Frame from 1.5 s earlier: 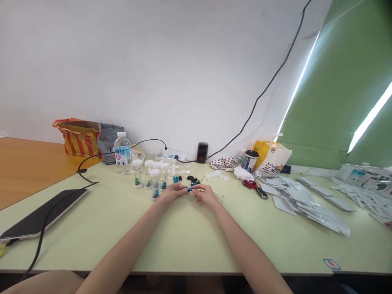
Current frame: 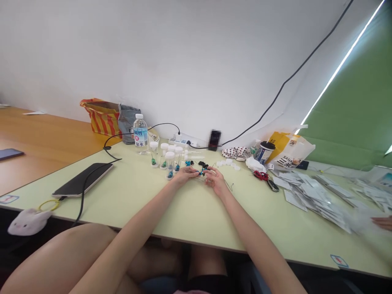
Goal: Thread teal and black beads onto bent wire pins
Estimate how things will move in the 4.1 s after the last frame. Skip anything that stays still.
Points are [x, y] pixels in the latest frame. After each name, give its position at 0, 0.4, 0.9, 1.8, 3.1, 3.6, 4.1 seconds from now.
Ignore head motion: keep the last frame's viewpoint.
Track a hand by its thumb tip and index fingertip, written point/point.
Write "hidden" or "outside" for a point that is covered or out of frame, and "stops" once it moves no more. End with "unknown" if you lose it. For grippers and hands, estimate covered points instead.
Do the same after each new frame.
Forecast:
right hand: [207, 174]/[209, 168] [208, 176]/[209, 170] [206, 177]/[208, 170] [205, 178]/[206, 172] [204, 178]/[204, 174] [206, 174]/[203, 180] [205, 175]/[202, 179]

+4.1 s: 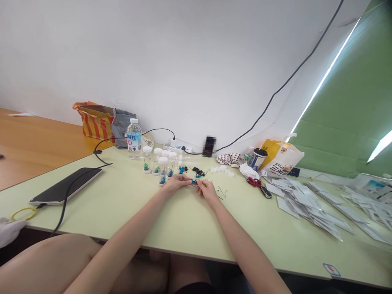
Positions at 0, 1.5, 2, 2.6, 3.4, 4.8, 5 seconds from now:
wire pin with teal and black beads: [194, 182] [191, 186] [191, 191] [191, 191] [191, 189] [203, 174] [200, 176]
clear plastic tube: hidden hidden hidden [189, 165] [189, 175] [199, 176] [198, 176]
left hand: [191, 183]/[190, 181] [193, 184]/[193, 183] [195, 189]/[194, 188] [194, 192]/[195, 188] [181, 168]/[188, 174] [193, 177]/[190, 186] [193, 178]/[190, 186]
right hand: [198, 181]/[195, 186] [197, 182]/[199, 179] [205, 170]/[203, 172] [195, 162]/[196, 163] [202, 168]/[201, 167] [215, 166]/[210, 168] [214, 168]/[208, 171]

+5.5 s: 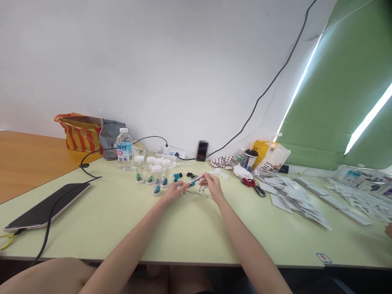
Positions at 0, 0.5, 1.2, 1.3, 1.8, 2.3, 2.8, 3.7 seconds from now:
wire pin with teal and black beads: [192, 184] [182, 186] [181, 186] [181, 188] hidden hidden hidden hidden
clear plastic tube: [194, 183] [186, 179] [186, 181] [186, 183] [185, 184] [184, 184] [184, 184] [187, 187]
white tube cap: hidden hidden [208, 175] [213, 174] [204, 179] [226, 179] [224, 180] hidden
right hand: [208, 173]/[201, 177] [207, 175]/[202, 176] [209, 177]/[207, 178] [213, 174]/[211, 175] [205, 177]/[203, 177] [225, 182]/[230, 175] [222, 180]/[224, 181] unknown

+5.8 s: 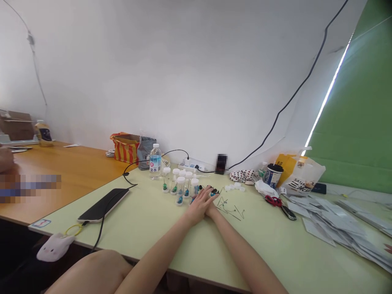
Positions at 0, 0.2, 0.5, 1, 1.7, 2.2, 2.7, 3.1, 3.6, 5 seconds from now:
teal bead: hidden hidden hidden hidden [199, 192] [202, 193] [196, 196] [202, 201] [203, 199] [205, 203]
bent wire pin: hidden hidden hidden hidden hidden hidden hidden [219, 206] [217, 205] [208, 201]
left hand: [205, 208]/[220, 196] [201, 208]/[210, 189] [206, 207]/[199, 186] [202, 203]/[189, 181] [194, 199]/[192, 187] [194, 200]/[194, 191] [200, 200]/[201, 195] [204, 204]/[203, 201] [206, 203]/[203, 199] [208, 207]/[210, 203]

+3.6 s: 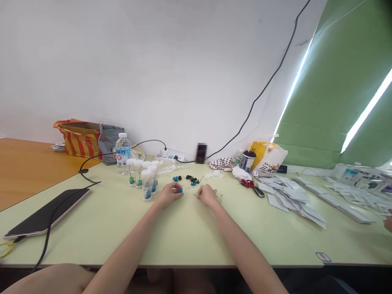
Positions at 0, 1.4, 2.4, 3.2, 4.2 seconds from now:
bent wire pin: [197, 194] [187, 192] [175, 180] [173, 180] hidden
left hand: [185, 194]/[182, 191] [186, 198]/[189, 194] [177, 182]/[175, 184] stops
right hand: [199, 197]/[199, 196] [194, 193]/[190, 193] [188, 187]/[187, 188] [186, 188]/[186, 187] [187, 186]/[182, 185]

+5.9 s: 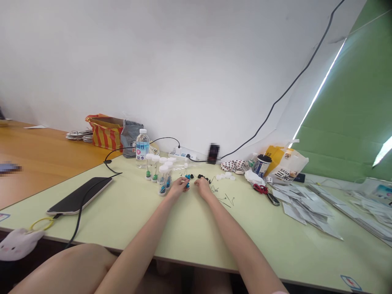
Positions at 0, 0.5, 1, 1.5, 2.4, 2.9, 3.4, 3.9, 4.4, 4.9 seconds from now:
teal bead: [187, 185] [188, 186] [191, 186] [193, 188] stops
bent wire pin: hidden [187, 177] [192, 181] [194, 183] stops
left hand: [190, 180]/[188, 182] [190, 180]/[189, 182] [192, 182]/[193, 183] [194, 187]/[194, 184] stops

